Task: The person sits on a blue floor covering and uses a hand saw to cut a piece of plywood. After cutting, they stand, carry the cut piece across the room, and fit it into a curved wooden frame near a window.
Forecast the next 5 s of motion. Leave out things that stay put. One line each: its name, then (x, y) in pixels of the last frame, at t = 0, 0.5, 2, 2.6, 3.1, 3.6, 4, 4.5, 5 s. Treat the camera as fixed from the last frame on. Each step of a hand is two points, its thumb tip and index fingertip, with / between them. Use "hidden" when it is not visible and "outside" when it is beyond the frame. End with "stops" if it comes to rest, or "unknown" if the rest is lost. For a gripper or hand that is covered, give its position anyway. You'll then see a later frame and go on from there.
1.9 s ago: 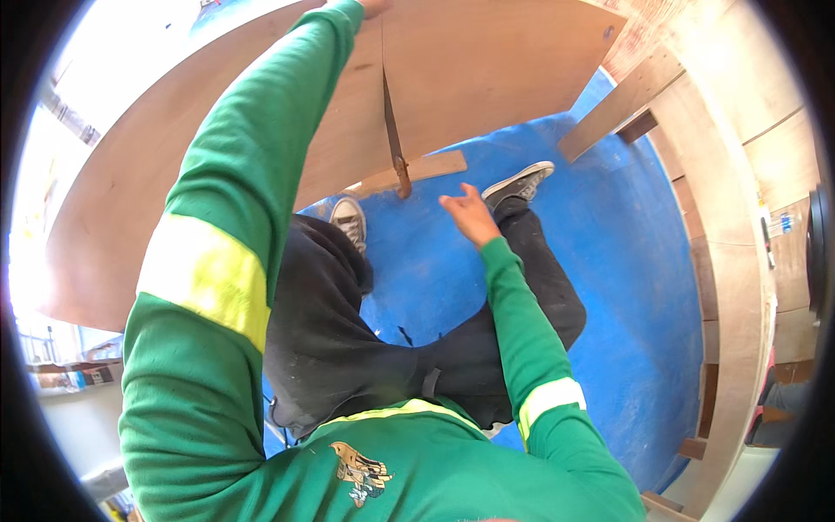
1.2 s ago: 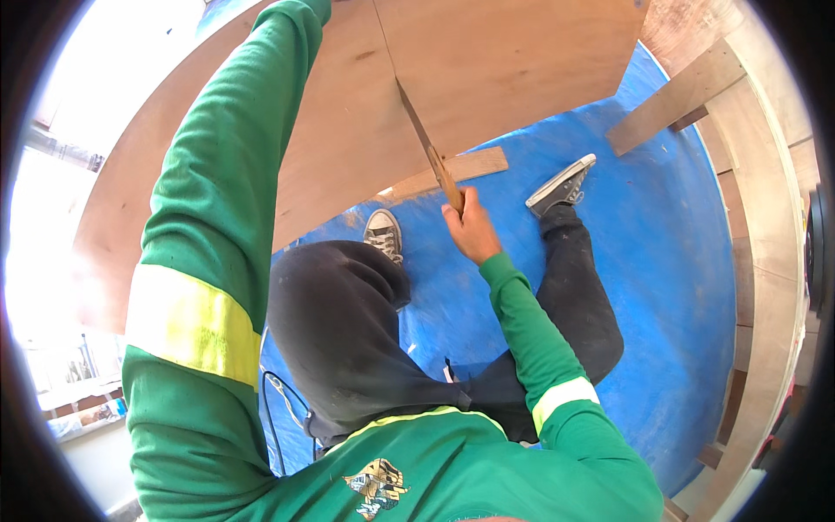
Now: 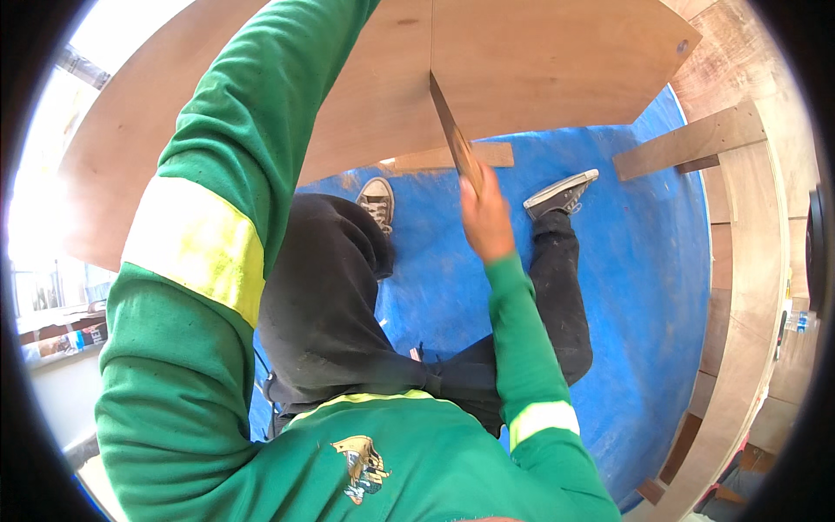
hand saw with wooden handle: (458, 141) (447, 106) (461, 148) (454, 126) (446, 110) (465, 175) (460, 147) (448, 111) (455, 138)
large plywood sheet: (385, 78) (387, 80) (390, 84) (389, 81) (389, 83) (387, 94) (387, 93) (389, 92) (390, 104)
right hand: (464, 182)/(477, 160) (450, 130)/(463, 110) (472, 199)/(483, 175) (463, 160)/(472, 139) (449, 137)/(459, 118) (485, 235)/(493, 207) (475, 197)/(484, 175) (453, 141)/(463, 124) (466, 175)/(474, 158)

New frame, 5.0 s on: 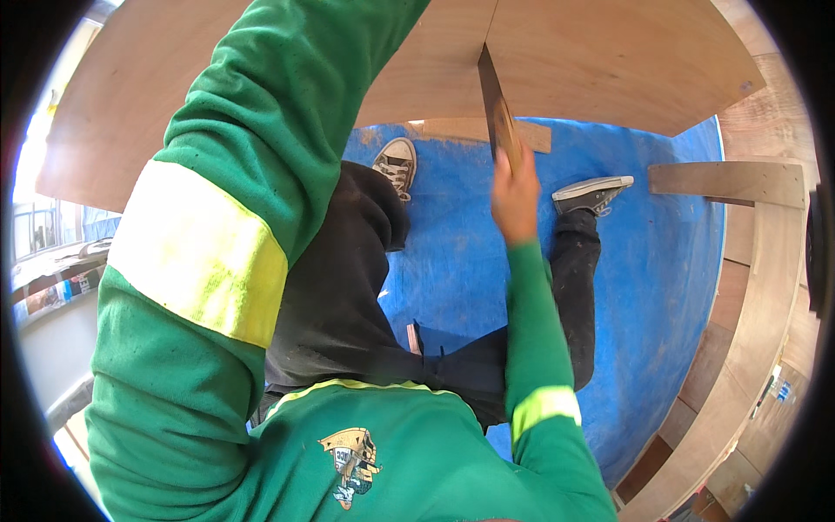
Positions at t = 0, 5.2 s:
hand saw with wooden handle: (500, 115) (490, 93)
right hand: (505, 158)/(515, 141) (489, 130)/(502, 116)

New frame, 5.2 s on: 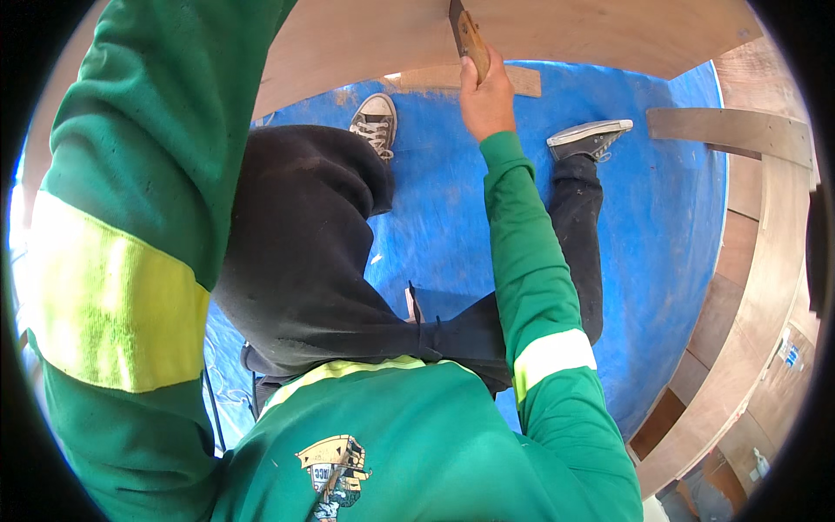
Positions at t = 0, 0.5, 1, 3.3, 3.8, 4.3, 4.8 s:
hand saw with wooden handle: (467, 34) (484, 87) (468, 55) stops
large plywood sheet: hidden hidden (415, 15) hidden hidden hidden outside
right hand: (471, 72)/(484, 57) (495, 140)/(507, 117) (489, 45)/(531, 27) unknown

